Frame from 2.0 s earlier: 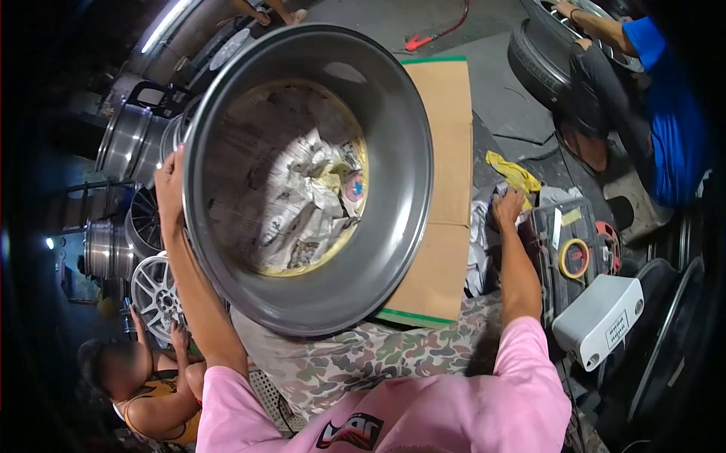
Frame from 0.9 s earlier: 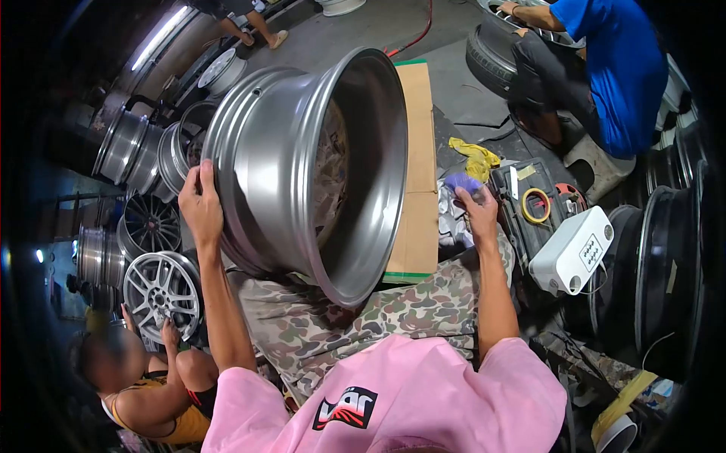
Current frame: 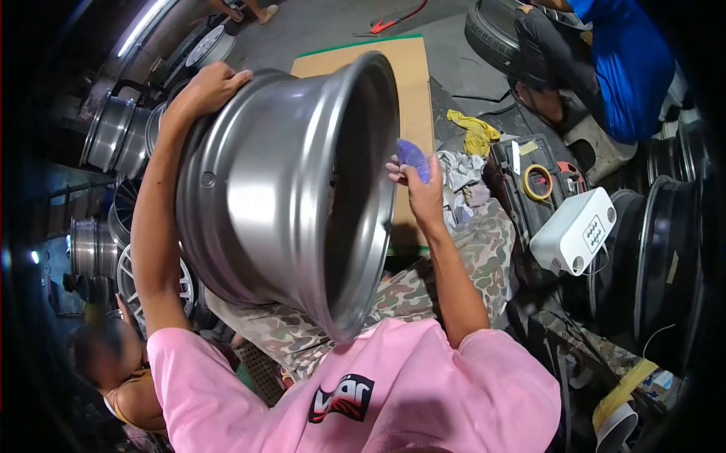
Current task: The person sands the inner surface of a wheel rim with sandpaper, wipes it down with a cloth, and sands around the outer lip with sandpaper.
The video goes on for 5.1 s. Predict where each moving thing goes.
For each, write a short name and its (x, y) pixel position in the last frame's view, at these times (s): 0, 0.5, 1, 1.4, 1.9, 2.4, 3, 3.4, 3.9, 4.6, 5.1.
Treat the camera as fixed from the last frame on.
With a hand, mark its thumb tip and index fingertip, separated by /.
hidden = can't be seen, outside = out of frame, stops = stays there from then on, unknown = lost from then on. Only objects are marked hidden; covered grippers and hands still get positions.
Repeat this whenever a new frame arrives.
grey metal wheel rim masked with newspaper: (289, 193) (268, 170) (271, 187) stops
purple sandpaper: (413, 160) (391, 178) (291, 88) (234, 85) (218, 106) (224, 96) (218, 111) (249, 86) (247, 86) (242, 79) (234, 84)
left hand: (252, 73)/(229, 89) (203, 90)/(194, 106) (186, 126)/(186, 128) (189, 112)/(193, 123) (190, 111)/(190, 128) (191, 113)/(188, 132) (191, 111)/(189, 129) (190, 111)/(189, 127) (194, 109)/(189, 129) stops
right hand: (407, 164)/(409, 154) (382, 172)/(376, 175) (277, 87)/(274, 72) (231, 91)/(221, 61) (218, 109)/(207, 74) (215, 93)/(209, 68) (218, 116)/(201, 86) (236, 87)/(238, 86) (230, 77)/(224, 87) (224, 62)/(220, 74) (213, 70)/(212, 81)

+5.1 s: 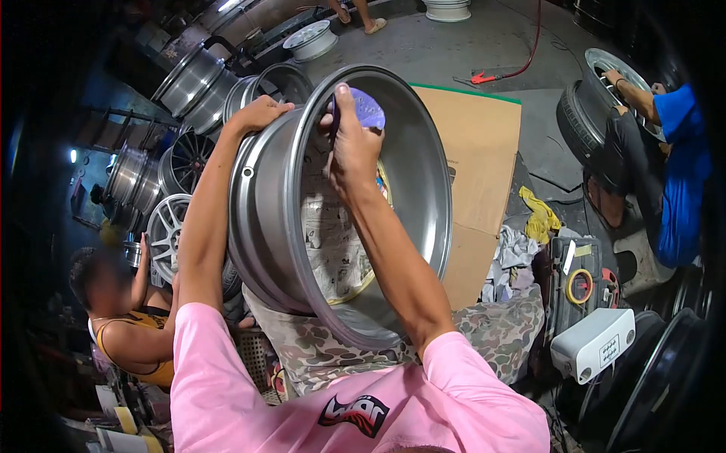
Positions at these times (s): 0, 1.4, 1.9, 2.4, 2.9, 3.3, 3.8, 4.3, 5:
purple sandpaper: (360, 110) (357, 120) (349, 148) (353, 144) (368, 114) (375, 110) (377, 110) (374, 108) (370, 106)
right hand: (343, 85)/(337, 96) (339, 97)/(332, 97) (334, 116)/(324, 112) (333, 118)/(324, 116) (356, 86)/(349, 87) (369, 81)/(361, 82) (371, 83)/(359, 81) (366, 81)/(358, 83) (355, 84)/(347, 88)

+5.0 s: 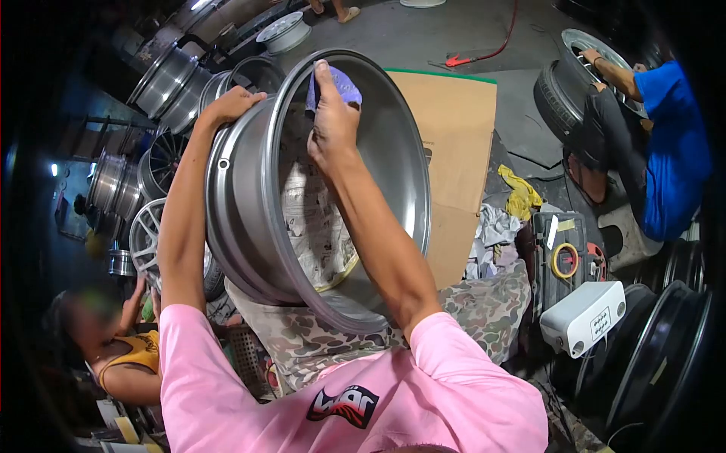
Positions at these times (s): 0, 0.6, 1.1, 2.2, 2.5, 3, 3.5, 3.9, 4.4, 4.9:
grey metal wheel rim masked with newspaper: (319, 191) (321, 190) (321, 189) (321, 192) (319, 189) (315, 192) (310, 192) (319, 194) (332, 191) (374, 173)
purple sandpaper: (337, 88) (345, 86) (342, 89) (345, 89) (332, 118) (303, 225) (503, 199) (496, 228) (497, 223) hidden
left hand: (265, 95)/(251, 115) (268, 93)/(253, 112) (267, 95)/(251, 113) (266, 95)/(253, 114) (261, 95)/(255, 113) (250, 106)/(246, 123) (243, 103)/(241, 116) (262, 83)/(260, 94) (303, 58)/(299, 68) unknown
right hand: (321, 67)/(314, 72) (330, 62)/(322, 70) (324, 68)/(315, 75) (330, 67)/(324, 73) (316, 110)/(331, 104) (287, 225)/(303, 213) (496, 191)/(499, 196) (492, 226)/(500, 226) (499, 226)/(511, 226) unknown

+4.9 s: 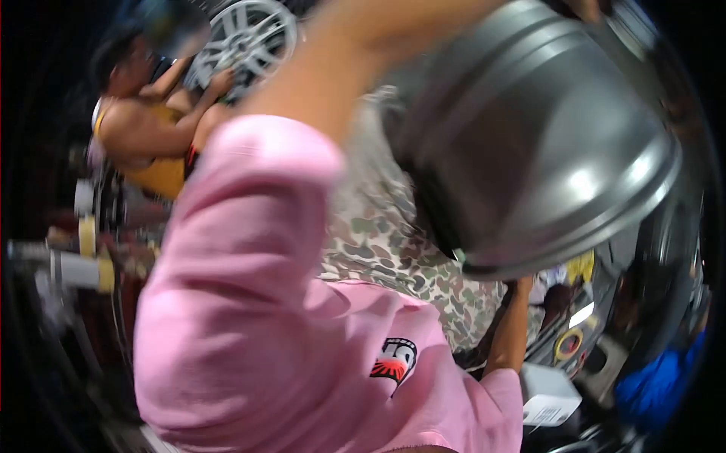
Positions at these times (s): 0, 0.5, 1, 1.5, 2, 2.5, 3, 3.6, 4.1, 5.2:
grey metal wheel rim masked with newspaper: (532, 149) (579, 177) (602, 184) (572, 180) (522, 127) (510, 116) (497, 122) (502, 127) (502, 131) (483, 128)
white wiping cloth: hidden hidden hidden hidden hidden hidden (538, 301) (582, 166) (446, 175) (437, 201)

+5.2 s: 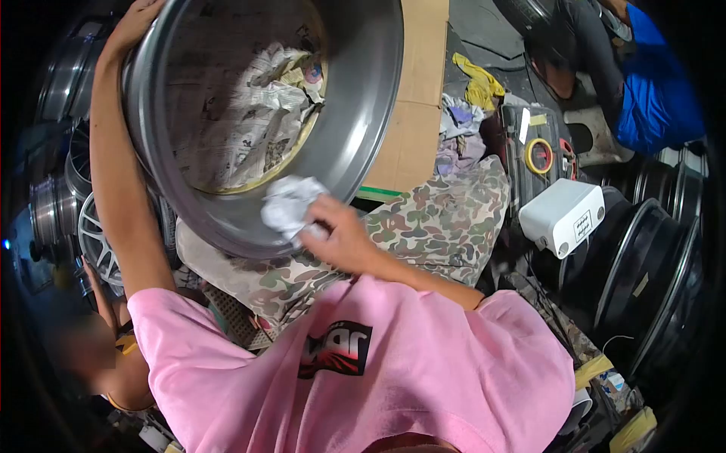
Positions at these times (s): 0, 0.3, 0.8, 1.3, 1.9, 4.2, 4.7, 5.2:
grey metal wheel rim masked with newspaper: (267, 113) (264, 108) (263, 103) (261, 107) (261, 115) hidden (260, 104) (248, 109)
purple sandpaper: (459, 114) (459, 114) (459, 114) (459, 114) (458, 111) hidden (413, 148) (424, 147)
white wiping cloth: (293, 207) (363, 123) (387, 159) (421, 189) (404, 203) stops
left hand: outside (166, 5)/outside outside outside outside unknown
right hand: (313, 226)/(320, 214) (374, 142)/(381, 132) (381, 182)/(390, 175) (449, 182)/(450, 175) (455, 118)/(462, 109) unknown

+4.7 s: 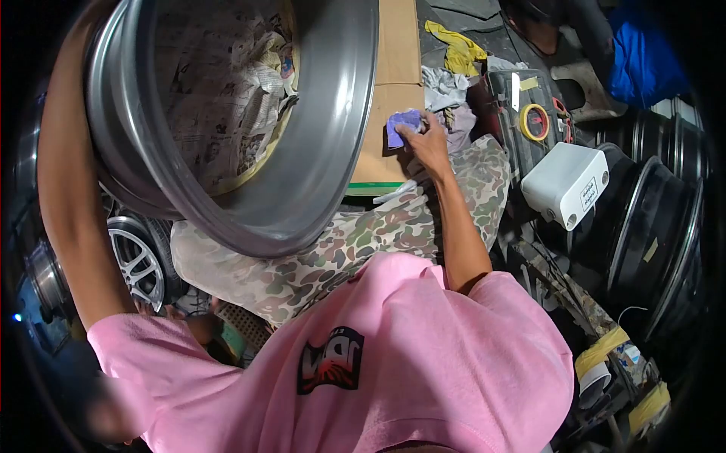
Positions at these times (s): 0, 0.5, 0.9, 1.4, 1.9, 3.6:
purple sandpaper: (403, 127) (417, 124) (413, 115) (374, 117) (377, 121) hidden
right hand: (402, 126)/(410, 116) (414, 146)/(411, 126) (408, 115)/(417, 115) (374, 99)/(379, 102) (372, 106)/(375, 110) unknown

